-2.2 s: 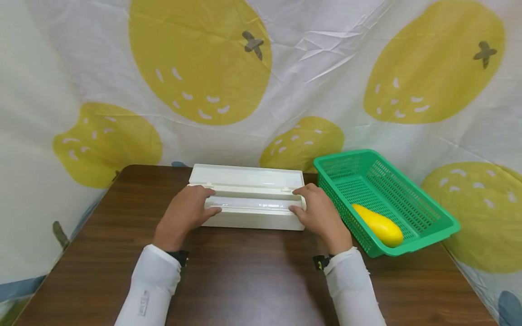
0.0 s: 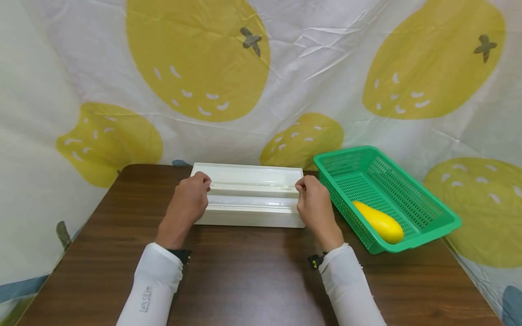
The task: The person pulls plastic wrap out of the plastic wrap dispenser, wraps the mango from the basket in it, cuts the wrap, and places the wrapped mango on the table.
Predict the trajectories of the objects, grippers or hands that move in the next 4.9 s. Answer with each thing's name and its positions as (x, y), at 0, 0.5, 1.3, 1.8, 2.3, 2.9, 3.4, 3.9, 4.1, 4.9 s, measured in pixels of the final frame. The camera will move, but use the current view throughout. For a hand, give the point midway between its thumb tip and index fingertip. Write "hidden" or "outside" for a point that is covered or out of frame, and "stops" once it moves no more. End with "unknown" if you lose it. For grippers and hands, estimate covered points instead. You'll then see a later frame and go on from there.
clear plastic wrap sheet: (254, 194) (254, 192) (254, 186) (254, 182) (256, 178) (255, 172) (256, 171) (256, 184) (254, 221) (245, 265)
left hand: (209, 181) (208, 178) (206, 170) (201, 163) (198, 160) (196, 157) (193, 157) (189, 174) (185, 228) (195, 322)
right hand: (291, 185) (294, 181) (300, 174) (304, 172) unknown

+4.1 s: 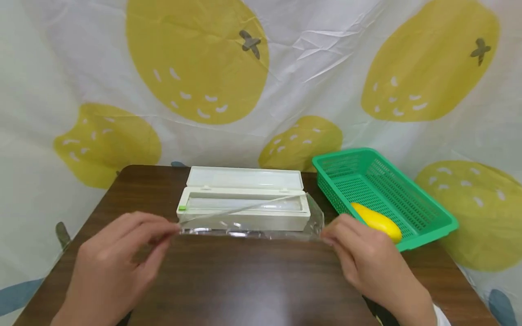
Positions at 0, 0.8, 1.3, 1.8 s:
clear plastic wrap sheet: (253, 222) (244, 267) (246, 276) (249, 279)
left hand: (184, 229) (193, 325) (208, 292) (219, 268)
right hand: (312, 233) outside (345, 223) (355, 186)

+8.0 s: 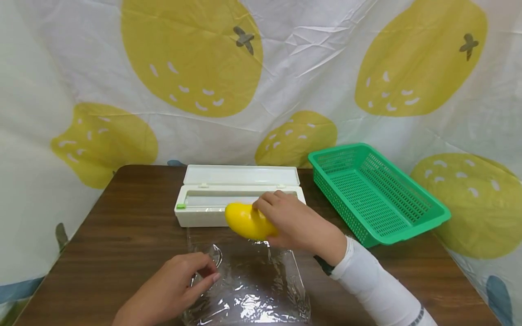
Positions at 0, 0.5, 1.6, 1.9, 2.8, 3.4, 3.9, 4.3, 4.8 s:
yellow mango: (250, 222) (241, 239) (240, 249) (244, 249) (251, 245) (251, 246) (249, 247) (244, 248) (241, 248)
clear plastic wrap sheet: (247, 274) (247, 276) (247, 281) (247, 281) (245, 278) (234, 265) (234, 269) (233, 270) (221, 267)
left hand: (219, 270) (218, 270) (227, 254) (240, 243) (241, 241) (241, 241) (240, 241) (237, 238) (203, 304)
right hand: (258, 220) (247, 233) (242, 241) (243, 240) (293, 288) (252, 217) (247, 222) stops

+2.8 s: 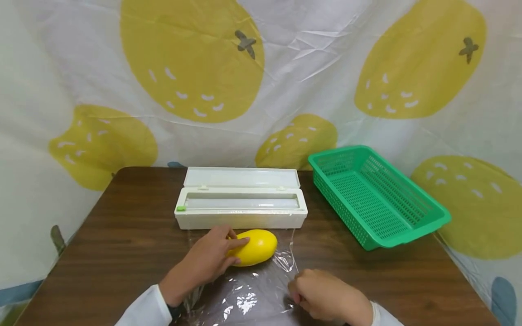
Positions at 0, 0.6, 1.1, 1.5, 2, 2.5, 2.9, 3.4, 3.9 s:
yellow mango: (251, 247) (251, 249) (249, 249) (244, 250) stops
clear plastic wrap sheet: (245, 281) (234, 267) (233, 272) (233, 272) (220, 269) (220, 268) (225, 255) (242, 248) (244, 247)
left hand: (241, 243) (241, 243) (240, 244) (237, 240) (202, 306) (189, 295) (201, 240) (245, 214) (246, 211)
right hand: (293, 291) (252, 219) (247, 224) (245, 227) (245, 226) (246, 226) (245, 226) (246, 226) (246, 222)

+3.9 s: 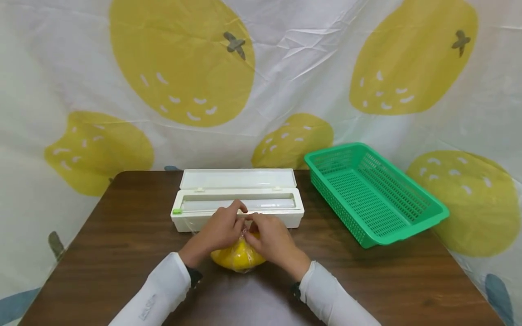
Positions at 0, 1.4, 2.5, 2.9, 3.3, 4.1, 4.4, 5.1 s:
yellow mango: (239, 254) (241, 252) (243, 243) (241, 240) (242, 239) (243, 237) (241, 236) (246, 233)
clear plastic wrap sheet: (241, 248) (241, 244) (244, 238) (242, 235) (242, 234) (244, 233) (242, 231) (246, 229)
left hand: (242, 212) (240, 231) (240, 239) (238, 234) (237, 234) (239, 232) stops
right hand: (242, 223) (244, 229) (240, 231) (240, 235) (241, 234) (241, 231) (243, 233) (246, 228)

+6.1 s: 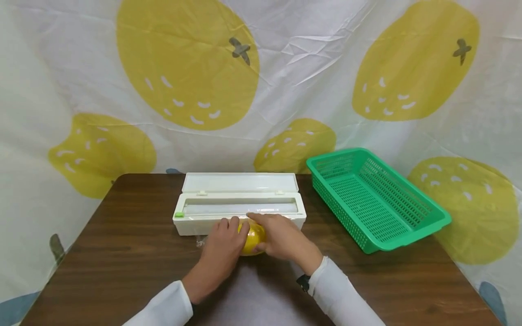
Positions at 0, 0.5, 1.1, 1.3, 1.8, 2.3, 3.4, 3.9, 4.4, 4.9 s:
left hand: (237, 227) (237, 232) (238, 231) (237, 232) (238, 233) (239, 240) (235, 237) stops
right hand: (248, 229) (247, 236) (251, 230) (250, 233) (251, 235) (251, 236) (246, 233) (248, 240) (249, 236) (249, 235)

